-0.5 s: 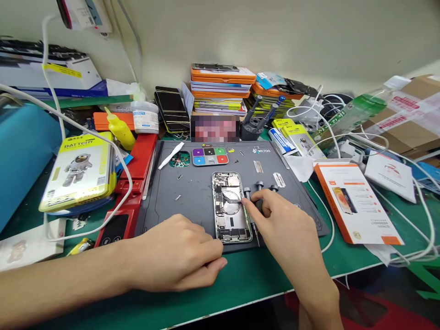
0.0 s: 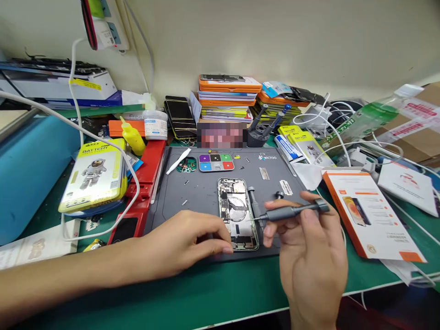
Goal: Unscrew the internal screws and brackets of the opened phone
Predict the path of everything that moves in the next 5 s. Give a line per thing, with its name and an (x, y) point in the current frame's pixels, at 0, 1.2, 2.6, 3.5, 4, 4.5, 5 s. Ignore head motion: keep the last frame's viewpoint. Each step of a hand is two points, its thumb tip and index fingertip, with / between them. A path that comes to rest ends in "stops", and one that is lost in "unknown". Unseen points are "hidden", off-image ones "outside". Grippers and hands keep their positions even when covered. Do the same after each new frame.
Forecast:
grey precision screwdriver: (289, 212) (270, 227) (263, 224) (261, 223) (260, 224) (259, 225) (269, 223)
left hand: (231, 245)/(226, 255) (229, 235)/(236, 238) (229, 238)/(237, 245) (229, 242)/(237, 246) (231, 244)/(237, 248) (232, 249)/(239, 252) (226, 257)/(229, 250)
right hand: (303, 207)/(298, 196) (274, 219)/(290, 195) (269, 217)/(279, 193) (268, 214)/(274, 190) (266, 215)/(275, 191) (269, 215)/(274, 192) (258, 218)/(305, 193)

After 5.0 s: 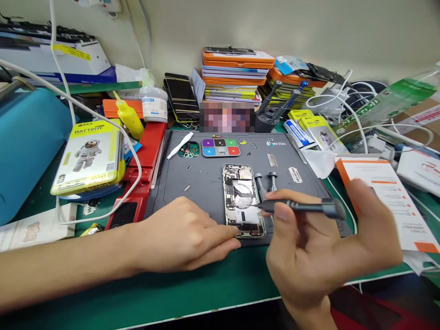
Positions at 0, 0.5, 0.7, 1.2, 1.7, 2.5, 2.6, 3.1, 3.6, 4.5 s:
grey precision screwdriver: (299, 207) (252, 195) (251, 196) (241, 199) (242, 201) (245, 200) (245, 200) (276, 203) (287, 205) (289, 205)
left hand: (233, 245)/(235, 237) (229, 229)/(222, 233) (230, 229)/(223, 231) (231, 229)/(219, 237) (231, 229)/(220, 236) (232, 232)/(223, 233) (232, 233)/(222, 234) (238, 267)/(227, 255) (183, 184)/(176, 192) (182, 189)/(179, 194)
right hand: (271, 205)/(338, 173) (239, 203)/(257, 172) (238, 200)/(252, 171) (247, 210)/(253, 179) (249, 212)/(250, 180) (251, 212)/(257, 179) (250, 212)/(254, 178) (260, 210)/(303, 175) (276, 212)/(318, 179) (275, 212)/(316, 177)

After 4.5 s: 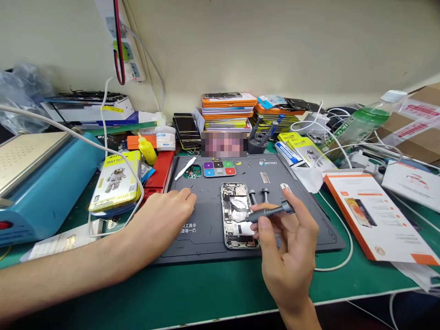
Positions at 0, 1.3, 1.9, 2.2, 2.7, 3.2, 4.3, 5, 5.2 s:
grey precision screwdriver: (268, 213) (284, 217) (300, 229) (298, 226) (298, 226) (296, 225) (213, 207) (283, 213) (272, 217)
left hand: (186, 205)/(184, 210) (192, 211)/(188, 217) (224, 229)/(221, 231) (226, 233)/(222, 234) (228, 233)/(222, 234) (229, 236)/(226, 235) (231, 272)/(222, 271) (240, 248)/(238, 242) (237, 246)/(245, 233)
right hand: (260, 220)/(284, 189) (278, 219)/(306, 191) (300, 225)/(326, 197) (297, 223)/(323, 196) (299, 223)/(324, 197) (294, 222)/(317, 195) (210, 205)/(200, 196) (292, 207)/(301, 187) (281, 209)/(287, 187)

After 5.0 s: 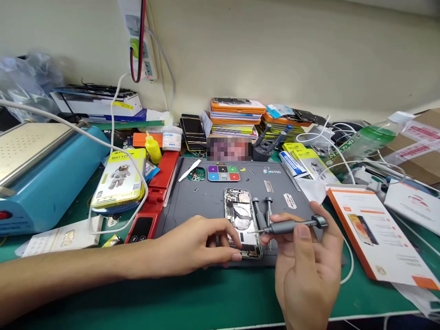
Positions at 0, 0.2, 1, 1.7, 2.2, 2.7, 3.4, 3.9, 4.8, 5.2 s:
grey precision screwdriver: (289, 226) (278, 229) (272, 226) (266, 227) (285, 229) (260, 232) (250, 231) stops
left hand: (244, 259)/(240, 251) (240, 256)/(248, 242) (236, 248)/(245, 249) (236, 253)/(247, 255) (228, 239)/(230, 237) (221, 249)/(225, 243) (223, 246)/(221, 246) (222, 248)/(221, 247) (230, 254)/(224, 249) (230, 249)/(226, 245)
right hand: (300, 221)/(309, 202) (289, 222)/(295, 199) (282, 221)/(284, 199) (277, 217)/(277, 197) (279, 226)/(316, 202) (249, 234)/(266, 209) (245, 238)/(261, 217) (242, 237)/(259, 213) (256, 241)/(258, 218) (258, 240)/(261, 217)

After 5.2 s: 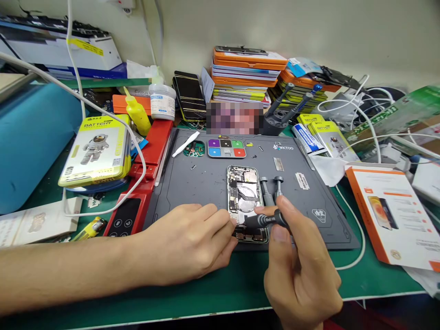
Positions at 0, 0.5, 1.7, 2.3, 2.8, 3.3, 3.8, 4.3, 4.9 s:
grey precision screwdriver: (262, 221) (262, 222) (263, 220) (262, 214) (264, 225) (263, 229) (266, 227) (235, 198) (217, 202)
left hand: (235, 238)/(230, 230) (235, 237)/(232, 230) (237, 237)/(231, 233) (239, 240)/(231, 234) (236, 240)/(232, 237) (236, 242)/(230, 237) (236, 238)/(228, 237) (239, 280)/(210, 273) (240, 299)/(206, 287)
right hand: (270, 228)/(286, 206) (273, 230)/(286, 207) (277, 234)/(280, 204) (267, 219)/(265, 199) (268, 235)/(279, 209) (270, 238)/(283, 215) (260, 232)/(278, 213) (240, 206)/(228, 201) (221, 204)/(203, 207)

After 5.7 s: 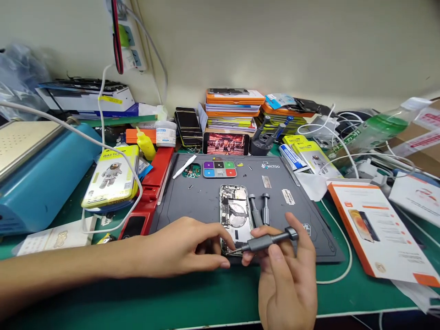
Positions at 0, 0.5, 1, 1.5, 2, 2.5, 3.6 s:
left hand: (230, 271)/(234, 254) (226, 256)/(237, 254) (223, 253)/(241, 247) (222, 257)/(238, 249) (223, 256)/(239, 249) (223, 259)/(239, 251) (224, 263)/(237, 261)
right hand: (277, 239)/(287, 215) (267, 239)/(286, 215) (268, 238)/(286, 214) (266, 237)/(282, 213) (267, 237)/(281, 212) (265, 235)/(279, 212) (262, 234)/(275, 211)

